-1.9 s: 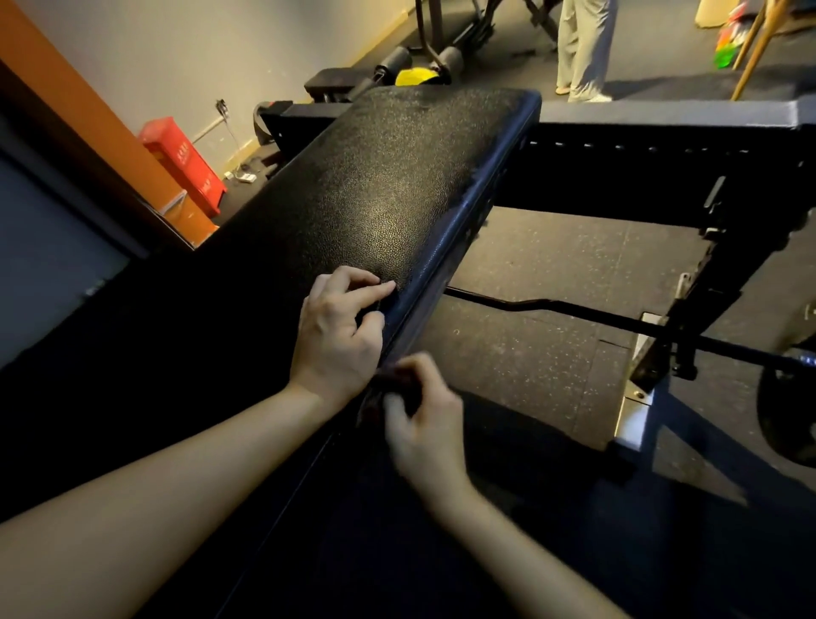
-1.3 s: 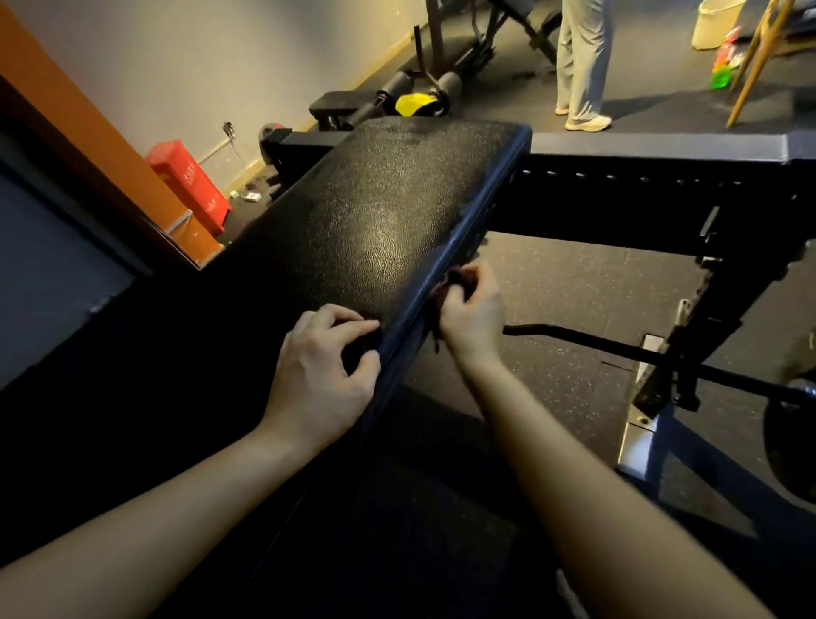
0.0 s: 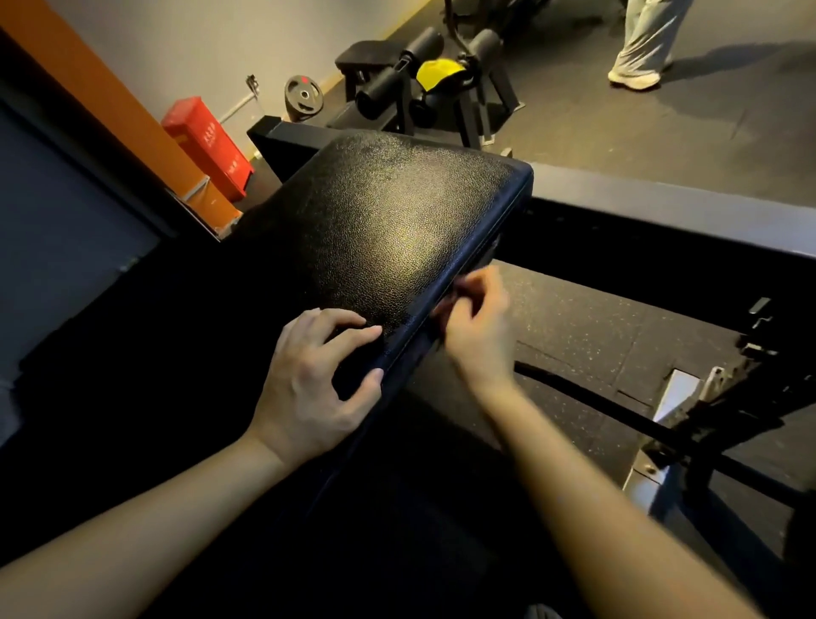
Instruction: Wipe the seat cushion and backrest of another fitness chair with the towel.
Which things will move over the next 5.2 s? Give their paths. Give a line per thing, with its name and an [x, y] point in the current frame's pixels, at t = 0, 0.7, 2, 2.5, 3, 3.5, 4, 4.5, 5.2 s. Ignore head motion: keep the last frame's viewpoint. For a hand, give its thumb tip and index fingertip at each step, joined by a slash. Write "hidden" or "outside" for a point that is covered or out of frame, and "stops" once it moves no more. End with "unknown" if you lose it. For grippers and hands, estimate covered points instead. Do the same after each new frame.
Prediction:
dark maroon towel: [455, 300] [473, 277] [370, 439] [345, 467] [418, 401] [384, 460] [362, 470] [389, 423] [483, 285]
left hand: [378, 369]/[375, 335] [379, 368]/[376, 335] [309, 447]/[304, 405] [308, 451]/[308, 409] [307, 446]/[307, 409] [303, 449]/[305, 410] [303, 451]/[306, 414] [301, 459]/[304, 415] [447, 269]/[435, 247]
right hand: [464, 304]/[458, 290] [485, 288]/[479, 267] [375, 448]/[371, 431] [350, 476]/[343, 455] [417, 405]/[423, 380] [385, 469]/[398, 434] [376, 491]/[374, 453] [394, 432]/[394, 408] [489, 297]/[485, 270]

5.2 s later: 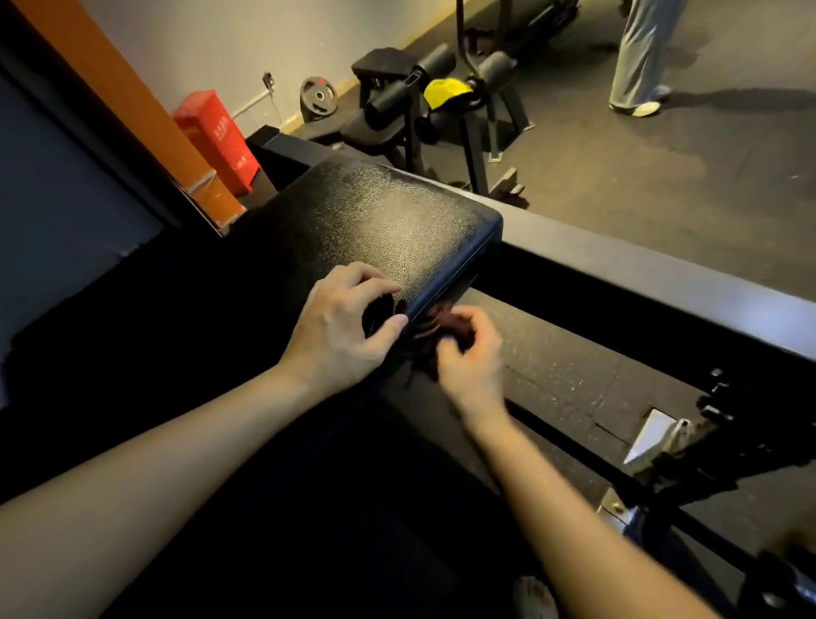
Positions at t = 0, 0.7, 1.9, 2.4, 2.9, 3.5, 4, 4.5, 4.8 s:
dark maroon towel: [440, 332] [467, 304] [473, 284] [466, 279] [488, 263] [509, 247] [496, 267] [514, 257] [433, 337]
left hand: [400, 317]/[394, 292] [444, 284]/[440, 254] [442, 281]/[442, 255] [439, 282]/[443, 255] [431, 280]/[444, 256] [425, 280]/[443, 258] [413, 277]/[425, 256] [386, 359]/[374, 323] [379, 360]/[371, 326]
right hand: [445, 343]/[442, 317] [465, 305]/[462, 290] [489, 281]/[485, 265] [484, 289]/[472, 264] [501, 278]/[492, 251] [529, 254]/[520, 230] [496, 267]/[519, 244] [516, 269]/[541, 241] [416, 355]/[424, 340]

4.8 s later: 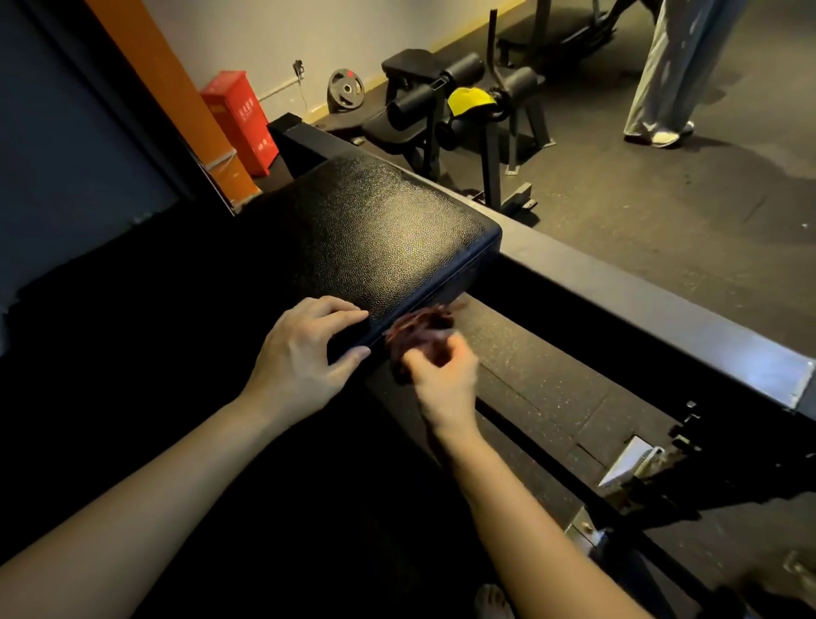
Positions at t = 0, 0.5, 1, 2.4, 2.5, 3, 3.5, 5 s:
dark maroon towel: [420, 336] [388, 343] [323, 412] [421, 165] [430, 167] [379, 152] [474, 199] [626, 372]
left hand: [365, 351]/[362, 318] [316, 355]/[325, 326] [250, 395]/[261, 371] [446, 185]/[398, 159] [437, 189]/[386, 160] [435, 195]/[388, 169] [431, 198]/[388, 165] [607, 344]/[606, 344]
right hand: [401, 351]/[411, 338] [397, 372]/[404, 353] [321, 444]/[326, 438] [434, 172]/[423, 163] [446, 174]/[434, 166] [392, 162]/[382, 156] [476, 196]/[473, 196] [655, 375]/[650, 319]

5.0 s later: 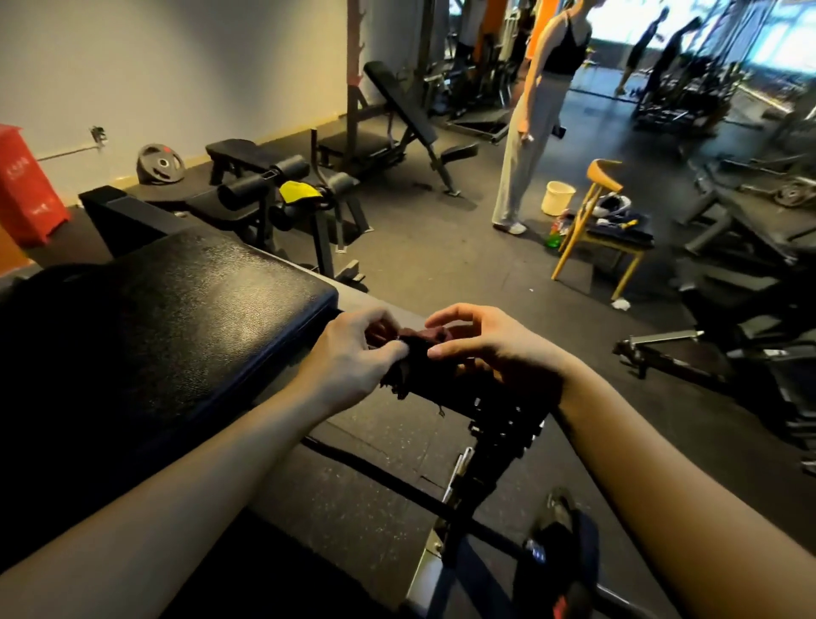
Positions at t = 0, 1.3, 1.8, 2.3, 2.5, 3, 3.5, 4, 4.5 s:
dark maroon towel: [417, 357] outside outside outside outside [759, 213] [676, 170] [641, 168] [608, 187]
left hand: [406, 343]/[405, 342] outside outside outside outside [755, 196]/[741, 205] [654, 166]/[651, 170] [619, 165]/[623, 163] [592, 183]/[594, 180]
right hand: [428, 354]/[426, 329] outside outside outside outside [760, 202]/[767, 205] [690, 165]/[691, 167] [654, 159]/[654, 157] [612, 181]/[614, 181]

